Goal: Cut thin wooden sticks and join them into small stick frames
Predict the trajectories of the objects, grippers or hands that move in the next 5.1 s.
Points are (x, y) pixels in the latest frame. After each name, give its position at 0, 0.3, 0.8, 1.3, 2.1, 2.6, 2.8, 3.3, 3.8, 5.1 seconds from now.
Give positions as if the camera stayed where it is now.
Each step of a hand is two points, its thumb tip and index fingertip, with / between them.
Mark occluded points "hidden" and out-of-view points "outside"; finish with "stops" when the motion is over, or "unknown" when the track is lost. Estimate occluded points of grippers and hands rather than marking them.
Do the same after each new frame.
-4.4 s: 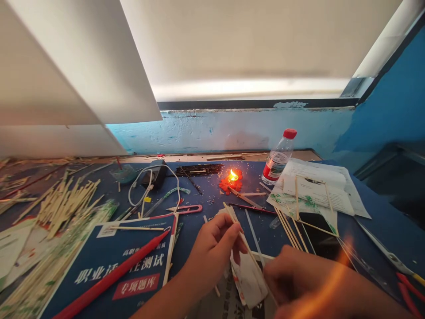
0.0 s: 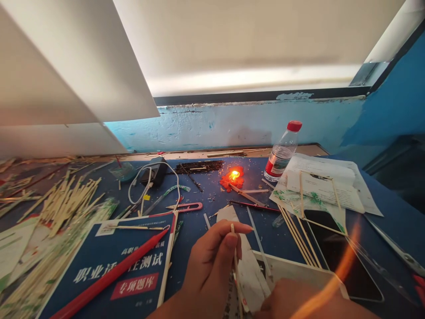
thin wooden stick: (236, 269) (235, 268) (249, 275) (252, 277) (254, 278) (256, 281) (256, 281) (256, 279) (247, 265) (252, 286)
thin wooden stick: hidden hidden (256, 276) (258, 272) (258, 278) (259, 281) (259, 281) (259, 279) (250, 265) (255, 286)
left hand: (230, 234)/(246, 236) (229, 233)/(244, 232) (245, 251)/(264, 250) (249, 248)/(268, 260) (251, 253)/(268, 238) (252, 260)/(268, 240) (253, 261)/(270, 237) (255, 257)/(274, 244) (242, 229)/(253, 237) (271, 258)/(283, 289)
right hand: outside outside (254, 286)/(250, 285) (257, 293)/(260, 291) (250, 290)/(257, 289) (249, 288)/(262, 296) (248, 289)/(263, 296) (249, 285)/(265, 292) (247, 288)/(253, 290) (263, 247)/(265, 243)

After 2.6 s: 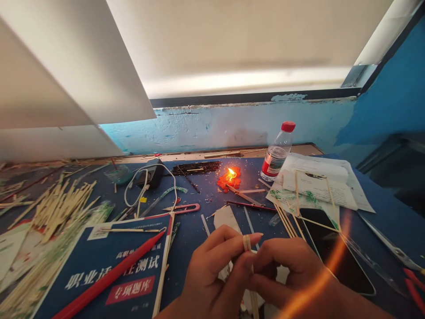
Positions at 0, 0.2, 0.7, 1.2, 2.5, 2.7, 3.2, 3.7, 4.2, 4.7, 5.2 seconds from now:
thin wooden stick: (251, 279) (251, 279) (252, 277) (243, 264) (248, 284) (249, 282) (225, 245) (221, 240) stops
thin wooden stick: (254, 279) (255, 279) (254, 277) (247, 264) (251, 285) (253, 282) (228, 245) (223, 239) stops
left hand: (247, 259)/(263, 238) (249, 259)/(265, 235) (250, 255)/(269, 241) (237, 229)/(249, 236) (267, 256)/(279, 286) (265, 253)/(280, 275) (224, 205)/(232, 208) (213, 201)/(224, 199) (216, 203)/(225, 203) (217, 203)/(226, 202) (218, 204)/(229, 204)
right hand: (245, 286)/(258, 294) (244, 288)/(259, 294) (245, 283)/(261, 290) (244, 287)/(250, 289) (258, 246)/(261, 242) (257, 236)/(254, 232) (244, 263)/(244, 263) (236, 282)/(240, 292) (235, 289)/(240, 291) (237, 289)/(240, 288) (237, 296)/(243, 288)

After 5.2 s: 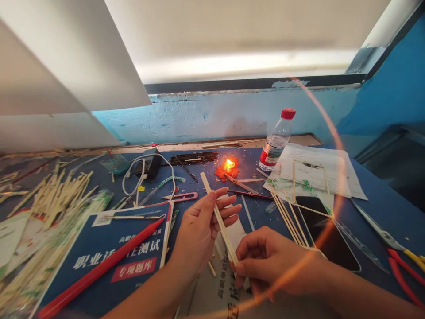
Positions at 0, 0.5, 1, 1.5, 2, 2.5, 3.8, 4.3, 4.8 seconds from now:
thin wooden stick: (220, 224) (219, 228) (221, 236) (222, 236) (222, 236) (224, 237) (221, 253) (221, 255) (222, 258)
thin wooden stick: (222, 223) (221, 227) (223, 235) (224, 236) (224, 235) (226, 236) (224, 253) (223, 255) (224, 258)
left hand: (216, 191)/(227, 191) (210, 185)/(222, 187) (214, 187)/(222, 193) (219, 190)/(227, 196) (218, 189)/(226, 194) (218, 194)/(233, 194) (221, 197)/(230, 201) (224, 202)/(234, 205) (226, 209)/(234, 212)
right hand: (234, 274)/(239, 267) (235, 280)/(241, 272) (238, 289)/(238, 283) (236, 295)/(240, 291) (237, 289)/(239, 279) (239, 290)/(241, 286) unknown

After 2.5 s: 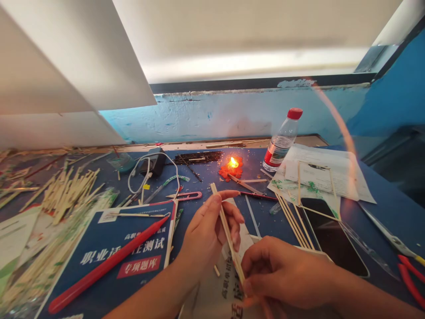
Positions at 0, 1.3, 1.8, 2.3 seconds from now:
thin wooden stick: (228, 237) (226, 253) (226, 256) (227, 258)
thin wooden stick: (230, 237) (229, 253) (228, 256) (230, 259)
left hand: (223, 194)/(238, 194) (226, 197)/(235, 201) (230, 203)/(239, 205) (231, 209)/(239, 213)

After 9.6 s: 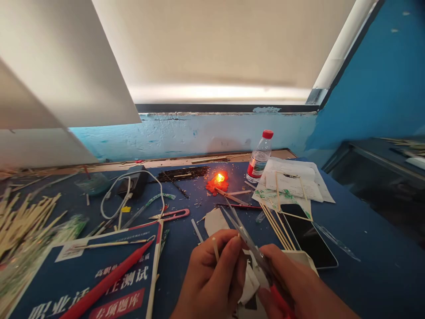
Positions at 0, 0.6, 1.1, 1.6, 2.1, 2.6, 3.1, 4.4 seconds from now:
scissors with red and yellow handles: hidden hidden (262, 256) (264, 257) (271, 247) (284, 253) (245, 258) (237, 267)
thin wooden stick: (217, 254) (220, 256) (222, 254) (224, 257) (222, 259) (217, 251) (228, 274) (235, 292)
thin wooden stick: (238, 244) (240, 243) (244, 240) (246, 242) (246, 246) (235, 259) (234, 273) (238, 296)
left hand: (241, 236)/(248, 251) (245, 242)/(250, 263) (247, 239)/(253, 260) (248, 240)/(254, 258) (250, 240)/(256, 261) (237, 231)/(247, 248) (227, 220)/(233, 236) (225, 220)/(235, 242)

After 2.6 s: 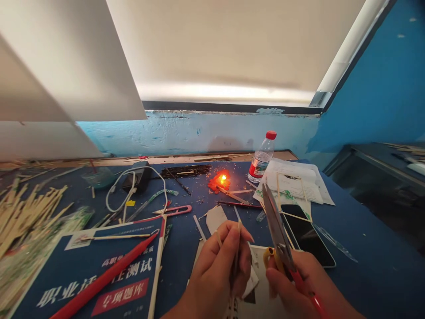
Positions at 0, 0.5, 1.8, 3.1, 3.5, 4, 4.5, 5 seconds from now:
scissors with red and yellow handles: (284, 250) (245, 254) (237, 262) (241, 256) stops
thin wooden stick: (220, 245) (230, 267) (236, 284) (234, 271) stops
thin wooden stick: (237, 253) (235, 266) (239, 288) (238, 276) stops
left hand: (239, 227)/(248, 243) (230, 216)/(236, 232) (228, 216)/(236, 238) (231, 217)/(242, 222) (234, 219)/(244, 222) (235, 219)/(246, 230) stops
right hand: (261, 268)/(278, 297) (230, 288)/(245, 278) (234, 281)/(246, 275) (232, 276)/(251, 270) (235, 276)/(248, 270) (237, 278)/(252, 270) (233, 274)/(249, 270) (238, 279)/(252, 271)

